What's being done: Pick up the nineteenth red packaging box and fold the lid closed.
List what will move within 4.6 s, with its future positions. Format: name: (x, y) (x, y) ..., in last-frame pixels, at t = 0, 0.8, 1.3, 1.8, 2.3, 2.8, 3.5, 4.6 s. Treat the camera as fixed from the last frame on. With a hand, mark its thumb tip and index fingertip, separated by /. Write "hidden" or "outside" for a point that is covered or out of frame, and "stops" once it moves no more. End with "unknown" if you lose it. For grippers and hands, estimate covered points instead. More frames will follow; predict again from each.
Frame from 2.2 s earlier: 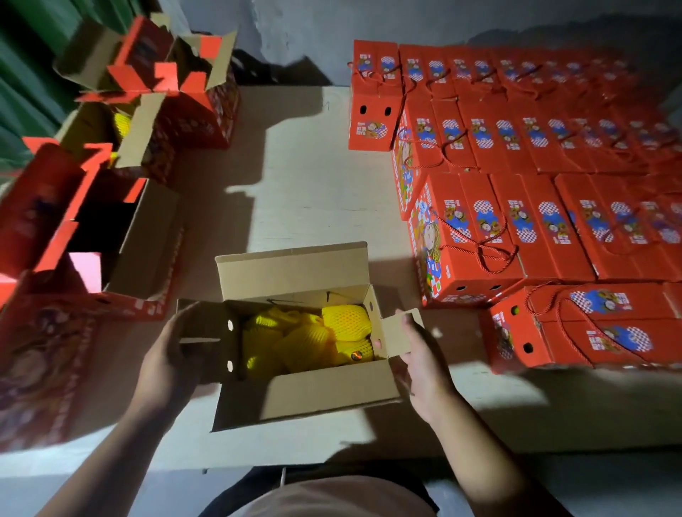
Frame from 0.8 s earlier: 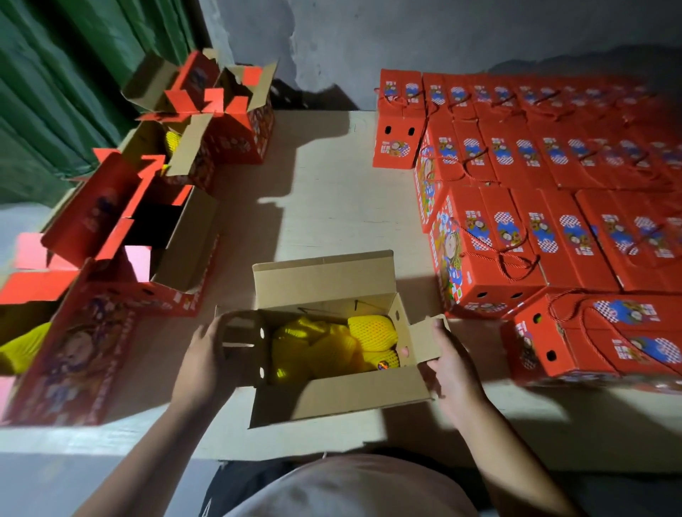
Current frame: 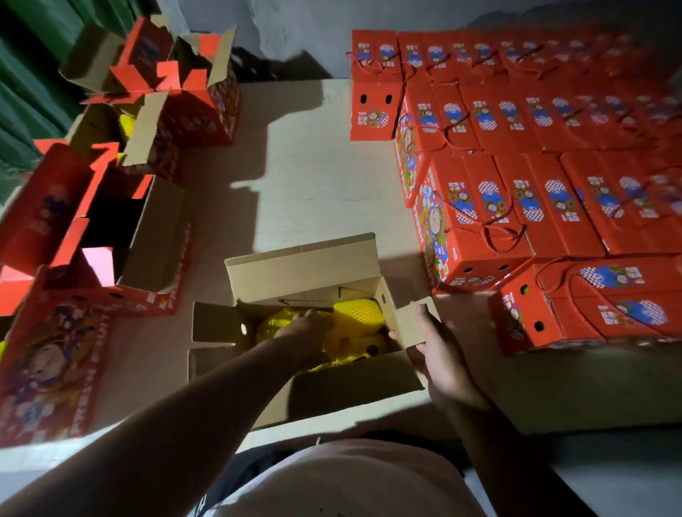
left hand: (329, 359)/(331, 320) (307, 319)/(312, 322) (286, 351)/(289, 343) (203, 332)/(210, 318) (251, 349)/(258, 312) (257, 355)/(243, 312) (257, 355)/(243, 312) (230, 395)/(242, 334)
right hand: (421, 308)/(403, 311) (421, 308)/(407, 308) (421, 305)/(410, 304) (418, 307)/(415, 295) (430, 301)/(430, 285) (430, 306)/(457, 274) (404, 301)/(390, 283) (425, 367)/(378, 323)

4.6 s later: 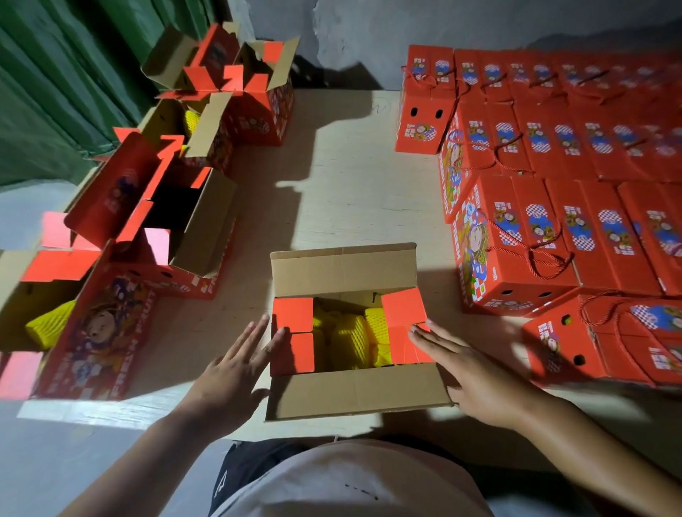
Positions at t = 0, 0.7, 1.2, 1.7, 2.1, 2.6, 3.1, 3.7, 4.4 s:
left hand: (260, 383)/(279, 325) (277, 350)/(281, 324) (282, 349)/(290, 314) (300, 382)/(296, 328) (301, 383)/(300, 326) (305, 376)/(295, 317) (310, 380)/(291, 322) (339, 337)/(341, 315) (388, 313)/(384, 303)
right hand: (453, 383)/(411, 332) (427, 338)/(425, 298) (422, 337)/(416, 314) (402, 368)/(408, 311) (402, 368)/(404, 316) (404, 368)/(406, 314) (402, 371)/(408, 315) (409, 355)/(407, 317) (413, 353)/(411, 320)

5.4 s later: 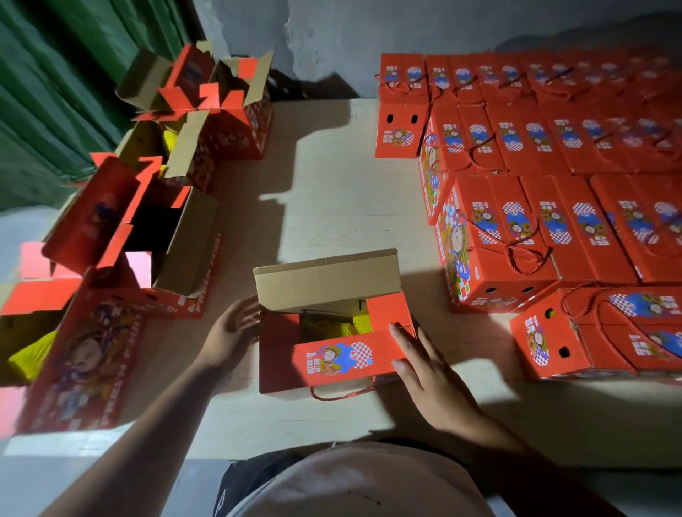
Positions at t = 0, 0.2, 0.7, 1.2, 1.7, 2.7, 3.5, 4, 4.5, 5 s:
red cardboard fruit gift box: (335, 339) (336, 341) (339, 344) (343, 342) (343, 341) (338, 342) (338, 342) (339, 341) (341, 338) (379, 318)
left hand: (266, 326)/(265, 301) (262, 330)/(267, 302) (279, 335)/(274, 314) (294, 348)/(281, 317) (303, 338)/(307, 293) (315, 383)/(287, 324) (301, 400)/(261, 327) (299, 397)/(256, 327) (292, 390)/(257, 320) (334, 296)/(304, 273)
right hand: (397, 361)/(394, 323) (397, 360)/(395, 324) (397, 362)/(394, 326) (394, 338)/(408, 320) (379, 324)/(366, 290) (369, 380)/(386, 302) (356, 384)/(358, 318) (338, 299)/(355, 284) (348, 292)/(343, 280) (403, 311)/(386, 305)

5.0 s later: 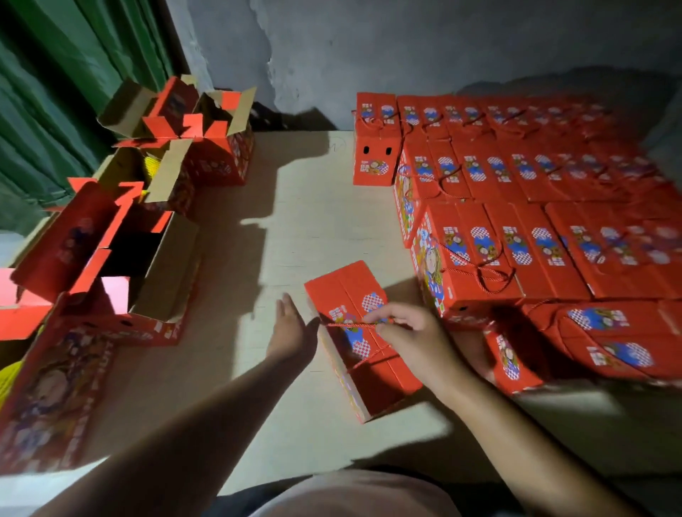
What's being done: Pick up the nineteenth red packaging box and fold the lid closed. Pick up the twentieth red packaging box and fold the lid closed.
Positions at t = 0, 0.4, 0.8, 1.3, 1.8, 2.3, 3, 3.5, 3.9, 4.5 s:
red cardboard fruit gift box: (360, 339) (381, 340) (377, 326) (379, 252) (382, 212) (381, 190) (386, 194) stops
red cardboard fruit gift box: (37, 389) (37, 389) (37, 389) (37, 389) (37, 389) (37, 389) (37, 389) (37, 389) (37, 389) outside
left hand: (316, 318)/(286, 296) (374, 366)/(356, 324) (373, 347)/(356, 313) (380, 259)/(376, 241) unknown
right hand: (383, 330)/(366, 324) (399, 440)/(393, 395) (412, 388)/(389, 362) (396, 285)/(384, 257) (383, 220)/(378, 219) (385, 205)/(384, 192) (375, 222)/(374, 190) (261, 266)/(253, 226) (145, 317)/(125, 283) (82, 360)/(78, 331)

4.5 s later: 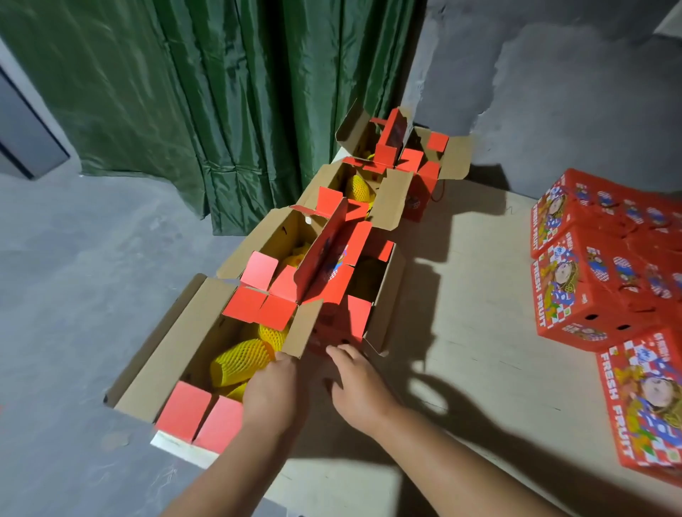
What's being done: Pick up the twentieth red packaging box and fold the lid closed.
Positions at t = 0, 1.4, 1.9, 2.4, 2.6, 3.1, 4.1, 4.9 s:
red cardboard fruit gift box: (226, 368) (330, 450) (397, 448) (452, 449) (479, 439) (527, 404) (534, 415) (538, 408)
right hand: (338, 377)/(331, 343) (371, 433)/(387, 410) (457, 450)/(456, 451) (521, 449)/(521, 440) (539, 441)/(534, 434) (567, 403)/(556, 403) (587, 451)/(585, 420) (591, 445)/(601, 434)

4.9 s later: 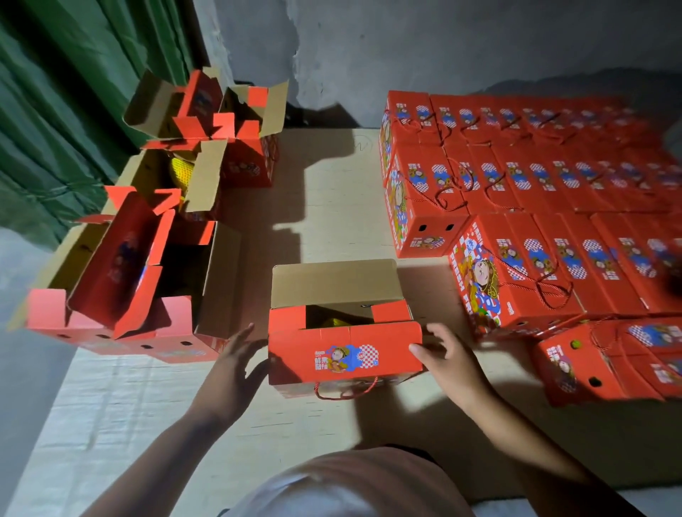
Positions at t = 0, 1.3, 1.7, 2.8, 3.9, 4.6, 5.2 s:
left hand: (275, 358)/(273, 334) (303, 382)/(300, 331) (310, 389)/(293, 337) (376, 331)/(387, 326) (289, 344)/(289, 323) (286, 321)/(288, 296) (286, 337)/(277, 313)
right hand: (412, 346)/(419, 334) (384, 379)/(390, 333) (392, 376)/(397, 329) (393, 371)/(398, 333) (391, 363)/(402, 323) (404, 332)/(400, 326) (393, 328)/(399, 292)

